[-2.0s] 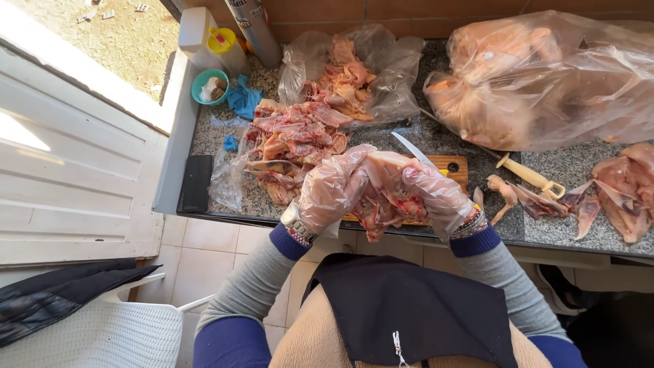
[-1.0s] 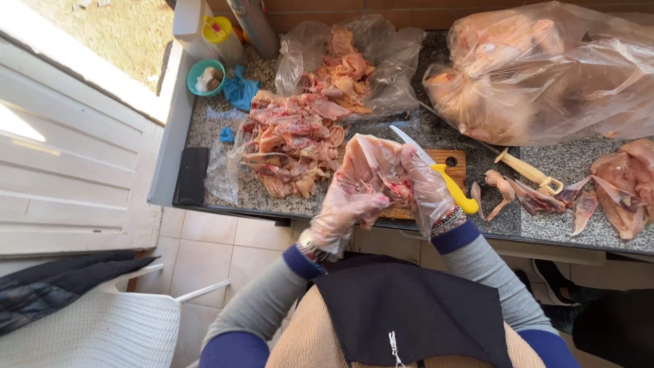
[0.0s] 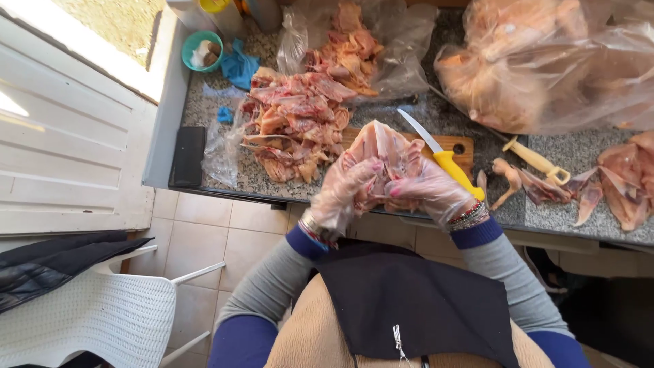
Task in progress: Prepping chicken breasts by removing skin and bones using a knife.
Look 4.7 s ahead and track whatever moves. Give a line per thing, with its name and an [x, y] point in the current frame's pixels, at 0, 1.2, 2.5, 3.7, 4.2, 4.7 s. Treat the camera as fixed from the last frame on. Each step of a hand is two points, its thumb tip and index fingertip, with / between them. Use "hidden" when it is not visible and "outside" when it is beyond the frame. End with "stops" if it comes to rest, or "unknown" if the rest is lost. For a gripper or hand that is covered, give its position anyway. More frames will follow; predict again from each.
raw bone-in chicken breast: [382, 159] [382, 172] [398, 167] [399, 170] [391, 173] [390, 178]
left hand: [378, 164]/[389, 128] [369, 157]/[372, 152] [397, 154]/[391, 153] [406, 159]/[394, 155] [392, 158]/[391, 158] [393, 160]/[394, 157]
right hand: [394, 190]/[377, 137] [403, 154]/[401, 143] [418, 176]/[417, 162] [408, 171]/[415, 168] [400, 184]/[403, 173] [398, 184]/[406, 179]

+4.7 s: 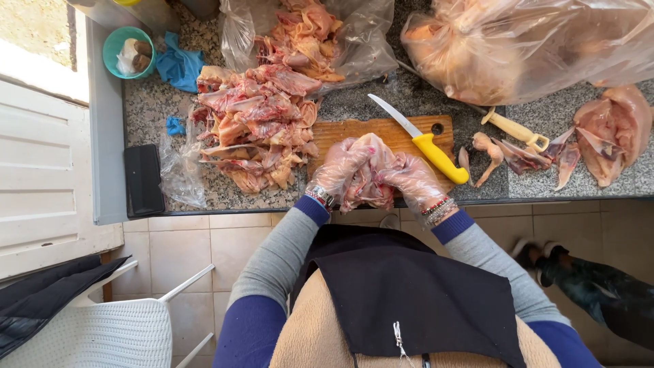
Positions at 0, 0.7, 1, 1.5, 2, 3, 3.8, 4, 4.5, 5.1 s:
raw bone-in chicken breast: [369, 170] [366, 174] [372, 158] [374, 154] [382, 154] [378, 163] [383, 161] [386, 156] [373, 158] [386, 168]
left hand: [369, 150]/[370, 144] [370, 152]/[373, 150] [370, 135]/[365, 132] [377, 137]/[368, 132] [388, 148]/[370, 131] [376, 146]/[379, 141] [375, 139]/[369, 130] [392, 165]/[388, 156] [360, 158]/[345, 142] [378, 154]/[364, 156]
right hand: [379, 176]/[386, 168] [381, 172]/[385, 151] [394, 158]/[403, 144] [386, 166]/[387, 159] [380, 160]/[393, 163] [390, 165]/[405, 161] [386, 174]/[386, 154] [385, 174]/[387, 152] [381, 180]/[389, 169] [404, 184]/[406, 172]

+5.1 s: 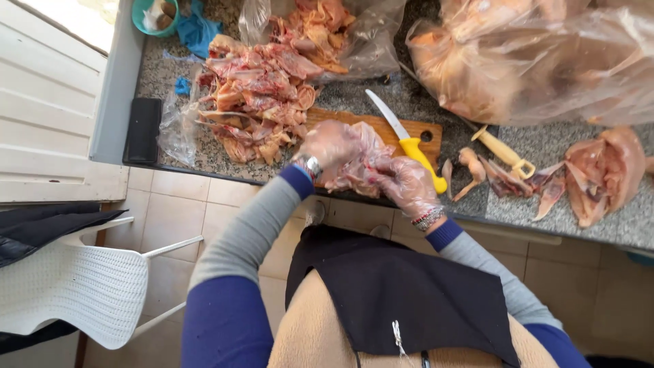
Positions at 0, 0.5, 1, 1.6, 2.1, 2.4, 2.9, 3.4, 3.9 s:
raw bone-in chicken breast: [364, 159] [353, 155] [351, 149] [354, 152] [347, 140] [352, 141] [356, 135] [366, 143] [361, 145]
yellow-handled knife: [406, 139] [406, 139] [406, 139] [406, 139] [398, 128] [402, 159] [388, 194] [384, 192] [399, 181]
left hand: [360, 145]/[349, 145] [341, 160]/[337, 147] [338, 150]/[334, 133] [352, 143]/[354, 145] [331, 151]/[331, 120] [340, 163]/[336, 152] [347, 154]/[344, 104] [360, 175]/[352, 114] [358, 176]/[349, 117]
right hand: [375, 176]/[380, 165] [377, 157]/[355, 155] [371, 152]/[355, 142] [364, 158]/[386, 136] [394, 148]/[415, 143] [398, 184]/[417, 178] [383, 214]/[403, 211] [379, 210]/[400, 211] [391, 200]/[411, 200]

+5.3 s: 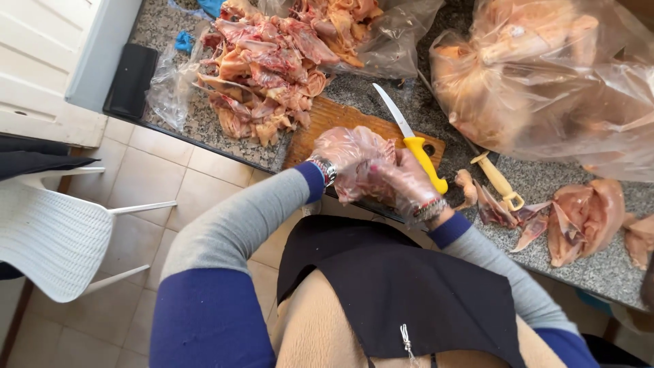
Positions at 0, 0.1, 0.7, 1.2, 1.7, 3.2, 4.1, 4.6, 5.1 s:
left hand: [371, 159]/[366, 153] [368, 147]/[347, 123] [370, 155]/[374, 150] [371, 154]/[375, 153] [364, 155]/[370, 152] [382, 145]/[386, 139] [387, 126]/[384, 132] [385, 125]/[379, 135] [390, 112]/[382, 117]
right hand: [372, 165]/[376, 152] [368, 165]/[369, 155] [377, 174]/[379, 152] [385, 168]/[384, 144] [381, 160]/[378, 122] [378, 162]/[380, 149] [375, 165]/[385, 130] [382, 153]/[384, 140] [389, 130]/[385, 137]

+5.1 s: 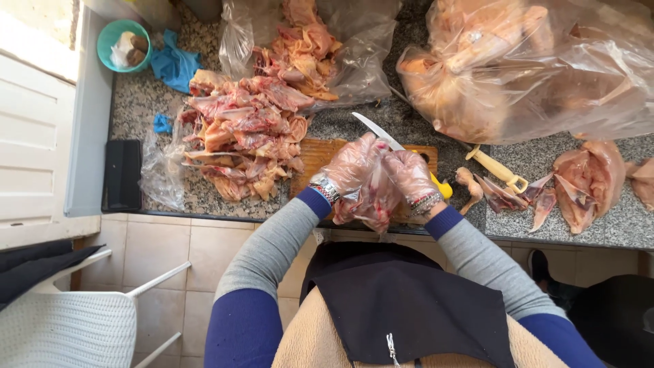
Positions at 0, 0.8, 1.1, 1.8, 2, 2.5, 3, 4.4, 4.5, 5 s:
raw bone-in chicken breast: [374, 189] [365, 191] [356, 192] [355, 180] [352, 182] [351, 183] [347, 173] [344, 174] [341, 172] [354, 170]
left hand: [382, 145]/[376, 149] [350, 206]/[344, 203] [352, 210]/[344, 205] [349, 197]/[350, 172] [347, 197]/[353, 173] [343, 203]/[348, 175] [341, 195]/[347, 165] [344, 205]/[352, 175] [348, 203]/[343, 162] [360, 200]/[348, 162]
right hand: [384, 157]/[382, 164] [375, 188]/[349, 183] [379, 196]/[358, 179] [351, 197]/[349, 182] [347, 199]/[339, 176] [348, 194]/[348, 183] [351, 191]/[355, 185] [349, 187]/[358, 174] [356, 190]/[361, 178] [353, 199]/[362, 190]

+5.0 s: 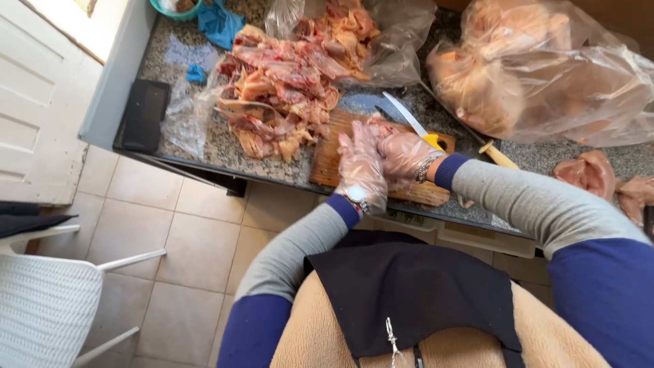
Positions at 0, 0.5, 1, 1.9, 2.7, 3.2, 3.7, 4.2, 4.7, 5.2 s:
raw bone-in chicken breast: [380, 139] [379, 139] [386, 138] [385, 130] [391, 136] [391, 129] [389, 134] [393, 149] [399, 152] [387, 153]
left hand: [381, 170]/[374, 132] [358, 147]/[352, 137] [385, 175]/[385, 123] [374, 157]/[372, 125] [383, 156]/[385, 122] [394, 158]/[388, 118] [377, 141]/[385, 116] [400, 152]/[405, 147] [392, 152]/[392, 151] [391, 139]/[395, 135]
right hand: [376, 166]/[385, 159] [375, 162]/[380, 152] [381, 159]/[388, 155] [386, 151]/[382, 142] [388, 152]/[389, 150] [390, 150]/[398, 147] [384, 149]/[388, 138] [381, 163]/[393, 149] [395, 175]/[402, 168] [403, 149]/[409, 145]

